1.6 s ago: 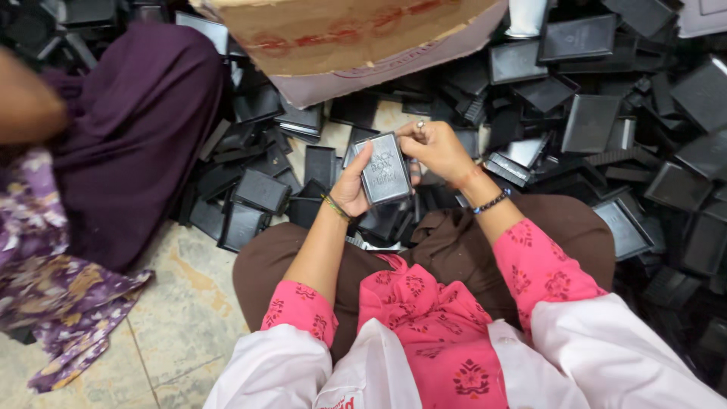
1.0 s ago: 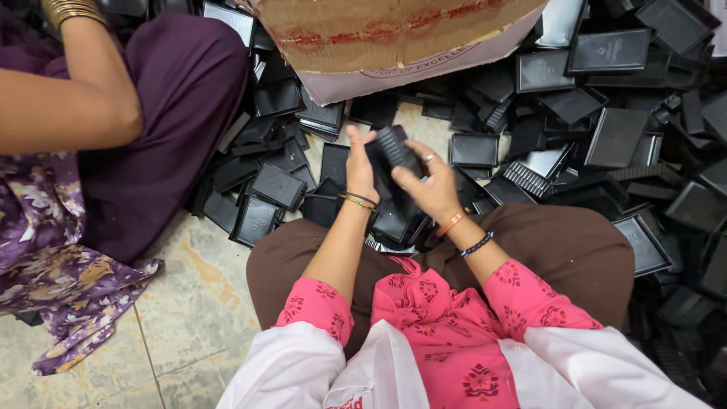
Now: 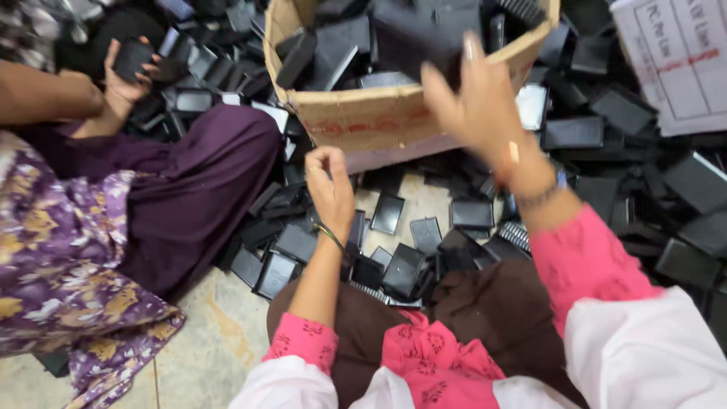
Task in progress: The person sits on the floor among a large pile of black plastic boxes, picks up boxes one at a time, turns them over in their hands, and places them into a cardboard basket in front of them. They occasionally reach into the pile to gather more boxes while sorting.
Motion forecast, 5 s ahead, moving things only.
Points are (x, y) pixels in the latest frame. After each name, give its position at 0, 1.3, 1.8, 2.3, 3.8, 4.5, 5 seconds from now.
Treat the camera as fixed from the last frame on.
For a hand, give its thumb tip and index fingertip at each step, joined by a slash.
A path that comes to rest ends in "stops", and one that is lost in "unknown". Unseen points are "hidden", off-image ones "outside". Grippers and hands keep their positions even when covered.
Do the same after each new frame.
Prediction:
large cardboard box with red-printed tape: (403, 85) (368, 128) (325, 121) (340, 107) (429, 109) stops
black plastic case: hidden hidden hidden hidden hidden (372, 231) (387, 210)
left hand: (341, 154)/(338, 153) (411, 138)/(387, 113) unknown
right hand: (422, 73)/(445, 47) (424, 145)/(386, 137) (402, 135)/(365, 127) (381, 131)/(341, 118) (325, 253)/(314, 247) (445, 208)/(441, 195) (397, 220)/(406, 201)

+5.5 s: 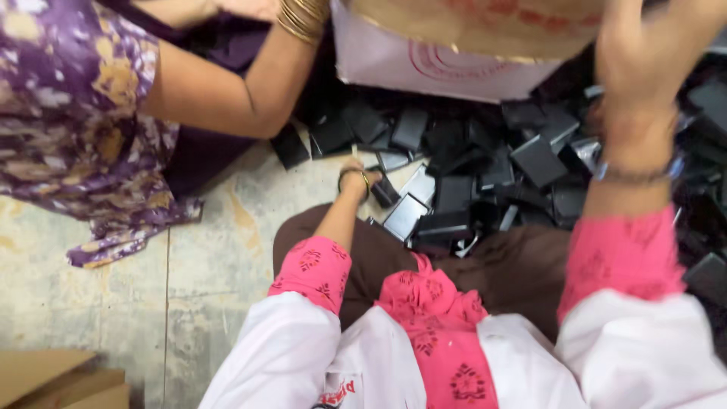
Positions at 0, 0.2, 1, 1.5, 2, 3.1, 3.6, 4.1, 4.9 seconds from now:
black plastic box tray: (384, 191) (389, 179) (396, 250) (475, 253) (489, 245) hidden hidden hidden hidden
black plastic lid: hidden hidden (531, 177) (495, 251) (495, 246) hidden hidden hidden hidden
black plastic case: hidden hidden hidden hidden hidden (474, 179) (438, 233) (564, 163) hidden
left hand: (383, 176)/(364, 168) (387, 168)/(383, 160) (396, 209)/(414, 220) (471, 196)/(474, 197) (462, 196)/(485, 209) (384, 218)/(379, 210) (454, 232)/(432, 196) (409, 226)/(421, 218) (436, 210)/(430, 195)
right hand: (613, 1)/(611, 7) (455, 187)/(462, 171) (545, 177)/(547, 166) (493, 284)/(517, 240) (492, 272)/(508, 235) (477, 200)/(488, 184) (439, 267)/(447, 250) (506, 179)/(536, 168) (584, 223)/(604, 208)

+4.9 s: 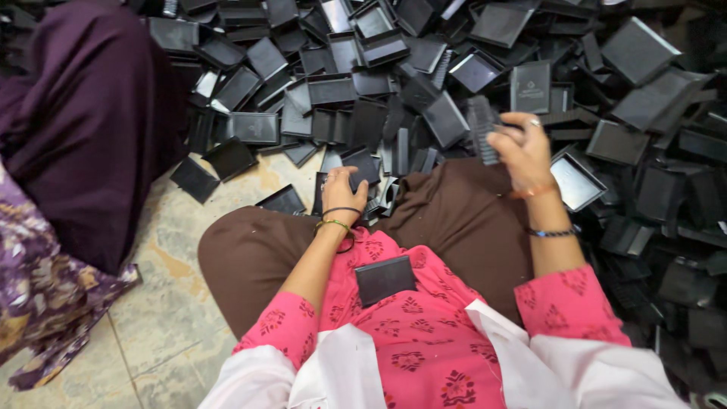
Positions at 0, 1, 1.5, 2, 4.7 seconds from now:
black ribbed box tray: (483, 128) (511, 128) (445, 144) (391, 161) hidden
black plastic lid: (361, 168) (413, 158) (401, 159) (372, 189) hidden
left hand: (363, 183)/(353, 171) (427, 157)/(408, 139) (385, 133)/(413, 144) (338, 150)/(384, 149) (385, 244)/(352, 171)
right hand: (490, 139)/(504, 117) (539, 129)/(526, 130) (439, 169)/(459, 143) (393, 184)/(403, 157) (318, 161)/(318, 160)

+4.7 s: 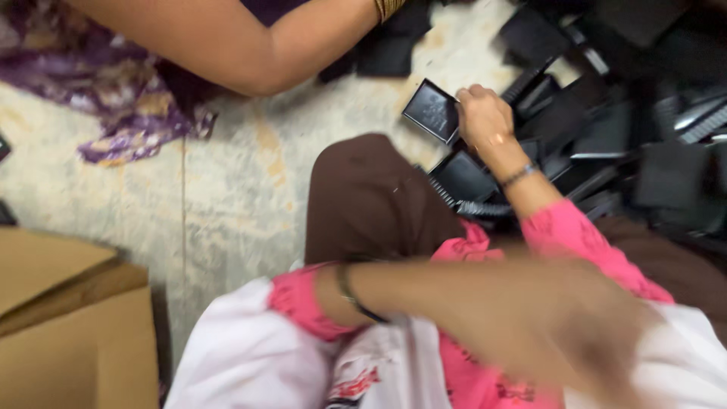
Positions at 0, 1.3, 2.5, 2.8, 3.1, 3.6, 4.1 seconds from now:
black plastic box tray: (433, 110) (457, 95) (497, 87) (506, 98) (519, 73) hidden hidden
black plastic lid: hidden (471, 185) (506, 100) (509, 96) (516, 75) hidden hidden
black plastic case: hidden hidden hidden hidden hidden (523, 117) (504, 82)
left hand: outside/(726, 382) (457, 60)/(457, 43) (518, 69)/(513, 47) (523, 80)/(537, 36) (501, 41)/(519, 19) (441, 13)/(465, 15) (515, 73)/(496, 42)
right hand: (462, 104)/(463, 102) (475, 200)/(481, 174) (486, 126)/(520, 92) (519, 118)/(530, 91) (536, 98)/(555, 57) outside (507, 97)/(505, 101)

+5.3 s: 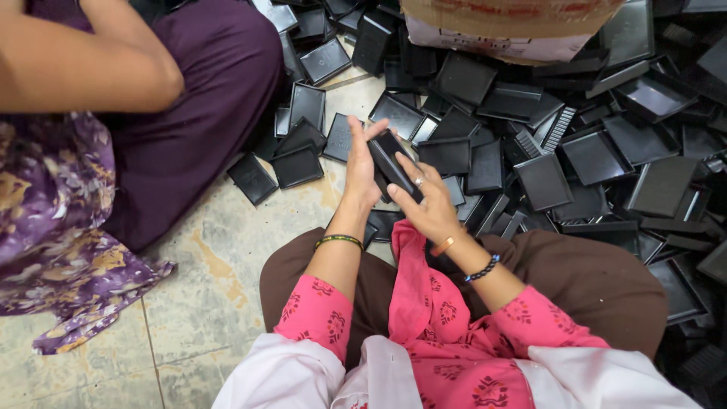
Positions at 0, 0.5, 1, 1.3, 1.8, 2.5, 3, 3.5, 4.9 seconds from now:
black ribbed box tray: hidden hidden (396, 176) (394, 166) (372, 160) (363, 173) (386, 180) (392, 154) hidden
black plastic lid: hidden hidden hidden hidden hidden (387, 160) (404, 143) (392, 148) hidden
left hand: (349, 124)/(387, 125) (390, 144)/(381, 111) (320, 126)/(328, 123) (348, 126)/(344, 124) (352, 128)/(347, 118) (340, 125)/(345, 127) (377, 125)/(391, 139) (382, 129)/(389, 120) (353, 130)/(348, 121)
right hand: (395, 186)/(402, 153) (409, 167)/(407, 148) (479, 61)/(479, 46) (397, 182)/(392, 179) (457, 136)/(464, 107) (404, 161)/(400, 155) (397, 171)/(413, 136) (392, 177)/(402, 142) (386, 132)/(390, 118)

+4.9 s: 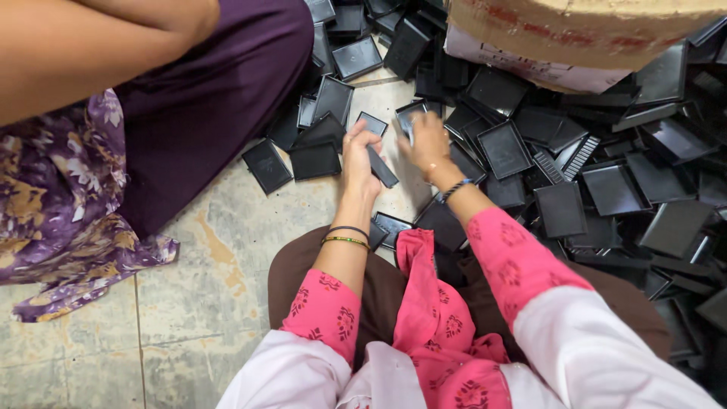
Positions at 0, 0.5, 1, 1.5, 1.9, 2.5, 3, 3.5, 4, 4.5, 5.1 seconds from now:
black ribbed box tray: (382, 167) (406, 189) (404, 168) (412, 163) hidden hidden hidden hidden hidden hidden hidden
glossy black plastic lid: (413, 119) (424, 151) (427, 123) (427, 123) hidden hidden hidden hidden hidden hidden hidden
black plastic box tray: hidden hidden hidden hidden hidden (422, 132) (316, 141) (342, 146) (413, 173) (410, 162) (407, 150)
black plastic lid: hidden hidden hidden hidden hidden hidden hidden hidden (431, 162) (418, 160) (409, 149)
left hand: (375, 131)/(369, 121) (420, 139)/(425, 141) (369, 120)/(401, 126) (356, 125)/(383, 138) (309, 138)/(327, 128) (410, 122)/(408, 111) (295, 127)/(265, 103) (294, 120)/(300, 112) (425, 138)/(438, 140) (378, 123)/(408, 117) (395, 138)/(391, 100)
right hand: (405, 137)/(411, 123) (429, 171)/(447, 143) (407, 185)/(413, 160) (441, 182)/(452, 172) (399, 117)/(422, 70) (455, 141)/(428, 140) (317, 127)/(305, 119) (381, 189)/(372, 151) (422, 200)/(431, 150) (407, 183)/(419, 153) (423, 159)/(432, 129)

